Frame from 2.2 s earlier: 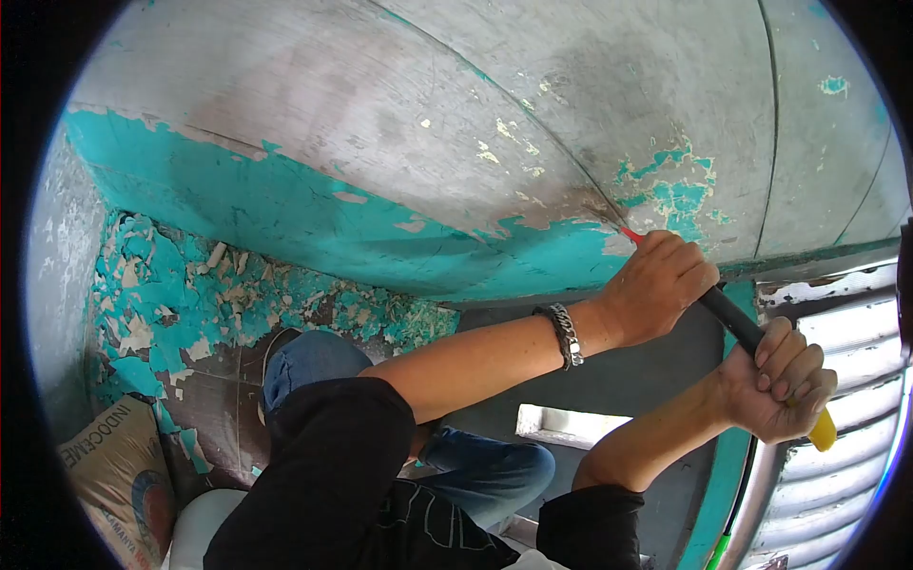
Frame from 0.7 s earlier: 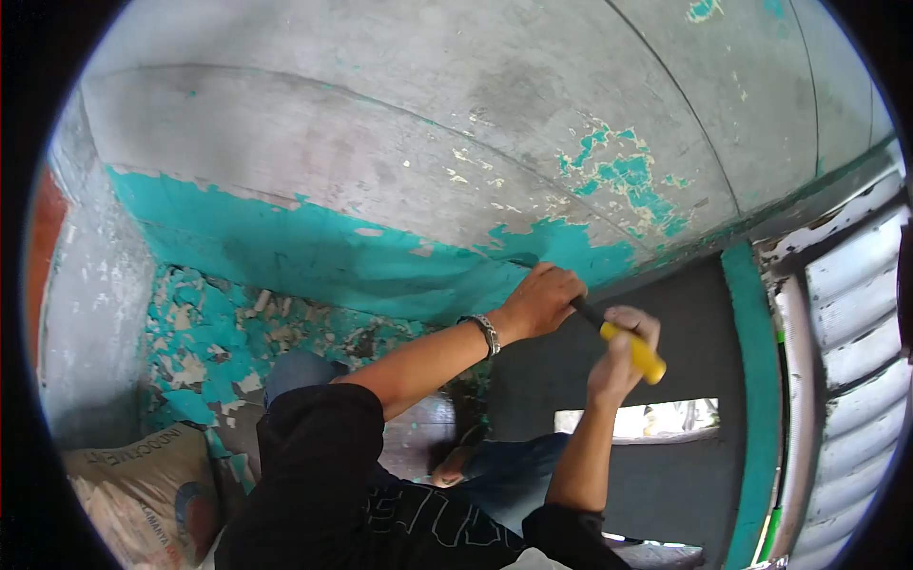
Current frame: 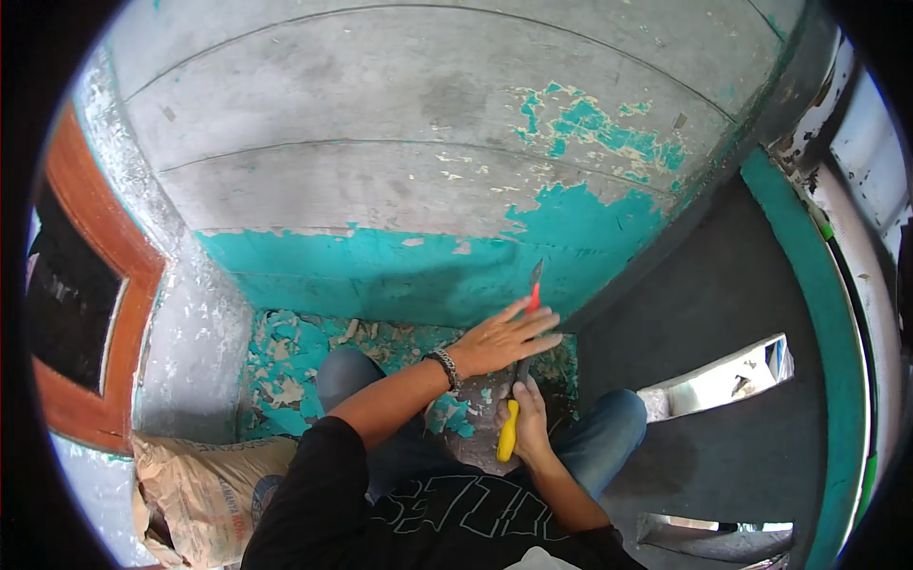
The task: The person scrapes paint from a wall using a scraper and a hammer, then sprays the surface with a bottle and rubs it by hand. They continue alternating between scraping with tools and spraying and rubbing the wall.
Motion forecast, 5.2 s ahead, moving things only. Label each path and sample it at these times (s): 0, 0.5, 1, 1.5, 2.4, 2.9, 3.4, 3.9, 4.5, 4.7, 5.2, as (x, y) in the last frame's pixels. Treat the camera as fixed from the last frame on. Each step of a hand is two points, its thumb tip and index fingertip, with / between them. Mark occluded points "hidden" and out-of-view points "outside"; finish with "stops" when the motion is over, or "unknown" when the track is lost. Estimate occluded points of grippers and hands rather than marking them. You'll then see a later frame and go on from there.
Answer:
long scraper with red head and black and yellow handle: (524, 362) (533, 362) (472, 305) (417, 275) (479, 265) (427, 273) (441, 266) (461, 263) (463, 268) (523, 255) (441, 274)
left hand: (522, 348)/(548, 343) (480, 306)/(479, 263) (430, 366)/(419, 344) (374, 310)/(364, 296) (436, 284)/(436, 261) (388, 326)/(377, 309) (397, 315)/(388, 299) (414, 310)/(408, 290) (422, 312)/(414, 294) (483, 287)/(477, 270) (406, 332)/(398, 311)
right hand: (517, 382)/(507, 373) (532, 381)/(525, 370) (457, 320)/(448, 310) (432, 255)/(422, 266) (493, 252)/(479, 255) (435, 250)/(427, 261) (455, 241)/(442, 251) (481, 242)/(466, 248) (482, 242)/(464, 250) (545, 238)/(526, 236) (454, 249)/(435, 259)

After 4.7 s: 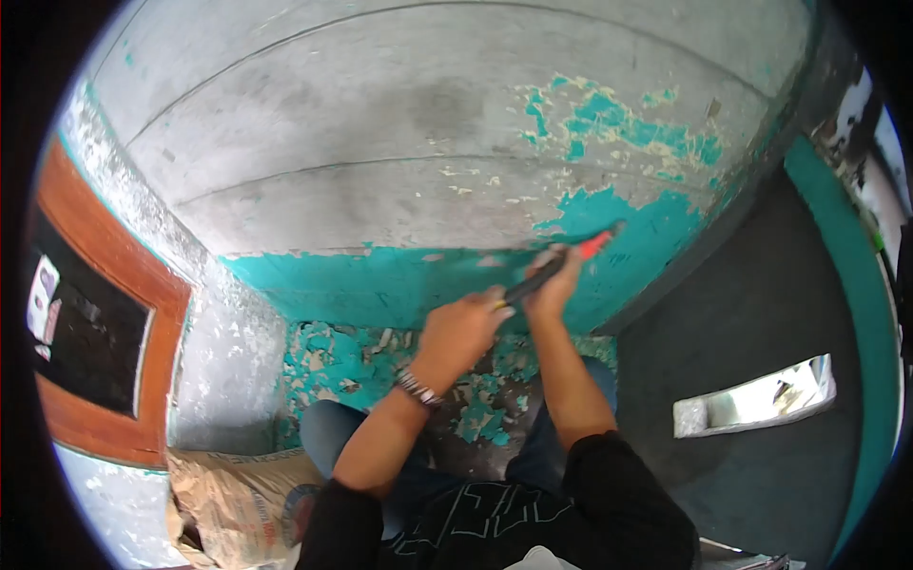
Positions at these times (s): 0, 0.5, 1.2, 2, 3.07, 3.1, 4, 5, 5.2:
long scraper with red head and black and yellow handle: (546, 271) (458, 296) (472, 304) (468, 297) (562, 283) (543, 290) (479, 269) (490, 316) (477, 319)
left hand: (502, 310)/(495, 291) (422, 359)/(414, 336) (434, 371)/(431, 343) (428, 353)/(425, 328) (523, 362)/(519, 329) (510, 366)/(506, 335) (431, 317)/(427, 290) (470, 363)/(458, 353) (452, 369)/(438, 370)
right hand: (572, 248)/(551, 247) (471, 268)/(453, 279) (494, 268)/(474, 278) (495, 260)/(471, 270) (583, 251)/(560, 260) (565, 254)/(542, 264) (521, 229)/(492, 234) (506, 288)/(484, 299) (496, 290)/(475, 300)

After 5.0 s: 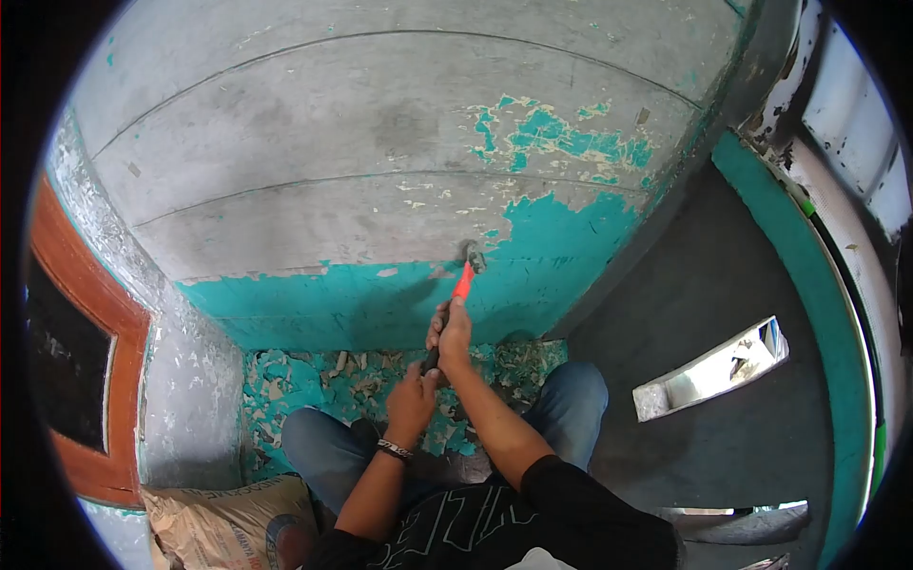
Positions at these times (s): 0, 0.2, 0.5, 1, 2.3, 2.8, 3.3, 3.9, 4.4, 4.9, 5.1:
long scraper with red head and black and yellow handle: (447, 323) (434, 328) (431, 321) (444, 315) (476, 307) (451, 319) (465, 290) (456, 316) (466, 318) (490, 291) (484, 304)
left hand: (432, 370)/(419, 363) (415, 378)/(401, 382) (407, 373)/(397, 382) (420, 368)/(405, 372) (462, 362)/(453, 367) (438, 363)/(436, 372) (439, 337)/(429, 346) (439, 354)/(444, 366) (456, 361)/(457, 372) (466, 341)/(464, 353) (470, 350)/(467, 362)
right hand: (459, 296)/(439, 308) (449, 299)/(431, 310) (449, 292)/(429, 303) (462, 286)/(440, 296) (489, 280)/(471, 294) (460, 290)/(448, 303) (485, 263)/(465, 275) (465, 283)/(447, 298) (475, 288)/(459, 307) (505, 264)/(481, 279) (496, 274)/(476, 292)

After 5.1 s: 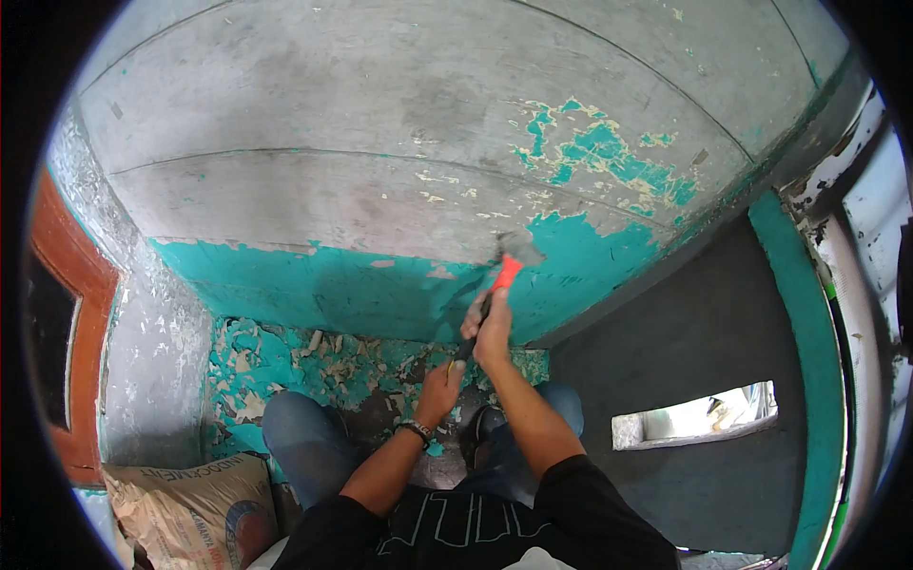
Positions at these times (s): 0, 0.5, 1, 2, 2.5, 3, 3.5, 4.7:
long scraper with red head and black and yellow handle: (484, 315) (498, 299) (504, 284) (511, 302) (536, 285) (568, 366) (559, 366) (535, 359)
left hand: (461, 361)/(454, 371) (469, 353)/(461, 367) (467, 336)/(457, 351) (460, 364)/(452, 338) (484, 328)/(491, 293) (511, 264)/(520, 201) (518, 278)/(553, 250) (545, 174)/(564, 99)
right hand: (504, 286)/(478, 301) (519, 271)/(491, 288) (533, 257)/(501, 273) (541, 281)/(512, 282) (566, 268)/(539, 265) (589, 328)/(575, 331) (584, 334)/(573, 335) (552, 326)/(545, 319)

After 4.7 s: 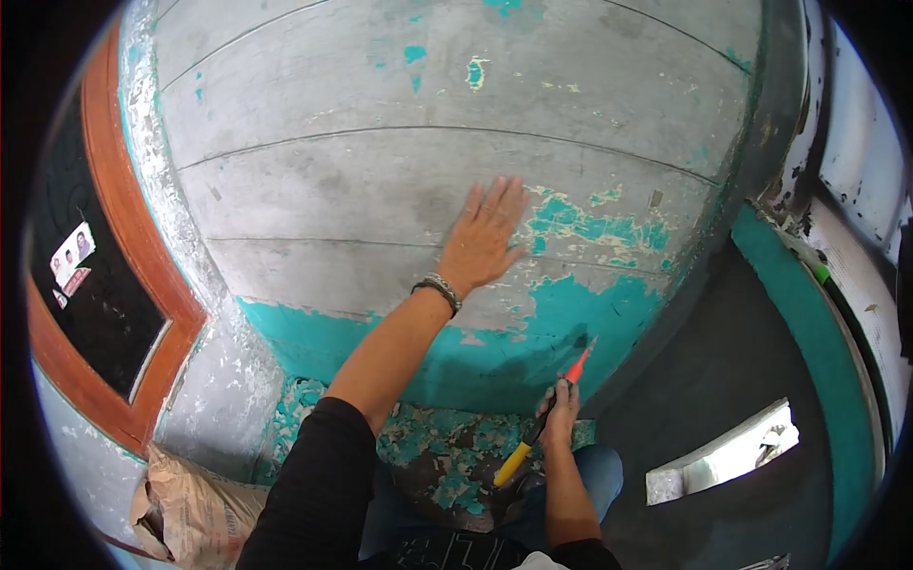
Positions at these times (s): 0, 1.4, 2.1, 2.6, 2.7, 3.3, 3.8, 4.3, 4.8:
long scraper with red head and black and yellow handle: (549, 409) (589, 354) (578, 309) (494, 389) (504, 371) (530, 370) (556, 388) (484, 408) (407, 374)
left hand: (522, 246)/(518, 186) (447, 287)/(462, 245) (417, 278)/(407, 229) (490, 342)/(506, 346) (500, 333)/(510, 336) (544, 340)/(549, 337) (576, 346)/(576, 352) (502, 375)/(520, 376) (257, 474)/(267, 454)
right hand: (562, 378)/(558, 374) (583, 337)/(584, 330) (561, 296)/(575, 302) (533, 428)/(538, 386) (617, 481)/(622, 449) outside outside (565, 469)/(590, 425) (409, 405)/(397, 396)

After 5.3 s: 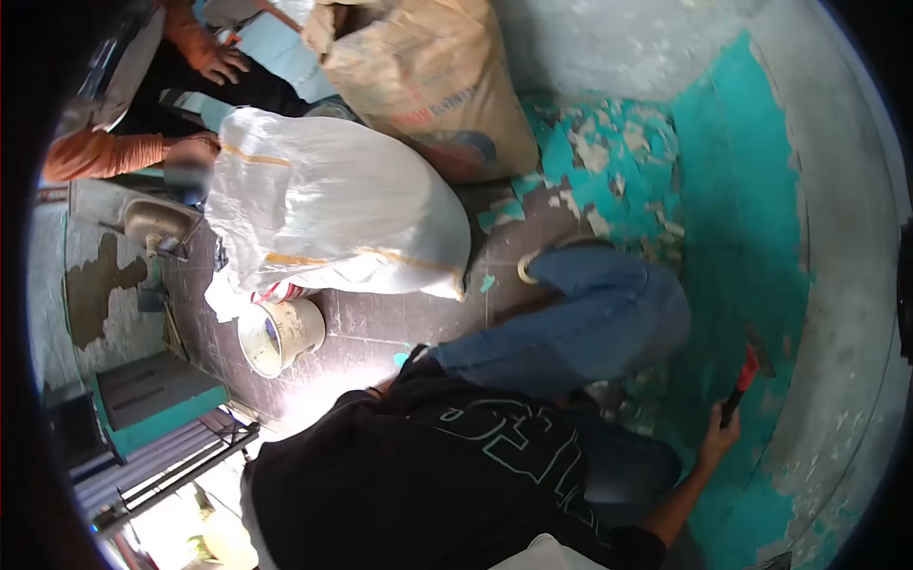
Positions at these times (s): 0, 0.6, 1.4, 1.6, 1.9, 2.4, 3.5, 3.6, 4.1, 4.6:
long scraper with red head and black and yellow handle: (733, 402) (701, 357) (677, 416) (690, 385) (683, 355) (703, 396) (604, 382) (604, 380) (549, 461) (549, 461)
clear spray bottle with orange trigger head: hidden hidden hidden (311, 237) (311, 237) hidden (386, 302) (387, 299) (641, 418) (603, 465)
left hand: (395, 367)/(394, 371) (454, 305)/(459, 302) (425, 310)/(419, 291) (394, 319)/(372, 301) (407, 337)/(392, 322) (323, 240)/(330, 224) (394, 325)/(414, 315) (389, 323)/(414, 315) (600, 513)/(694, 514) (674, 550)/(704, 535)
right hand: (718, 404)/(720, 404) (683, 367)/(688, 373) (663, 424)/(676, 418) (680, 390)/(691, 383) (678, 363)/(687, 356) (691, 404)/(703, 401) (601, 378)/(620, 381) (597, 378)/(618, 384) (602, 468)/(697, 486) (603, 483)/(651, 460)

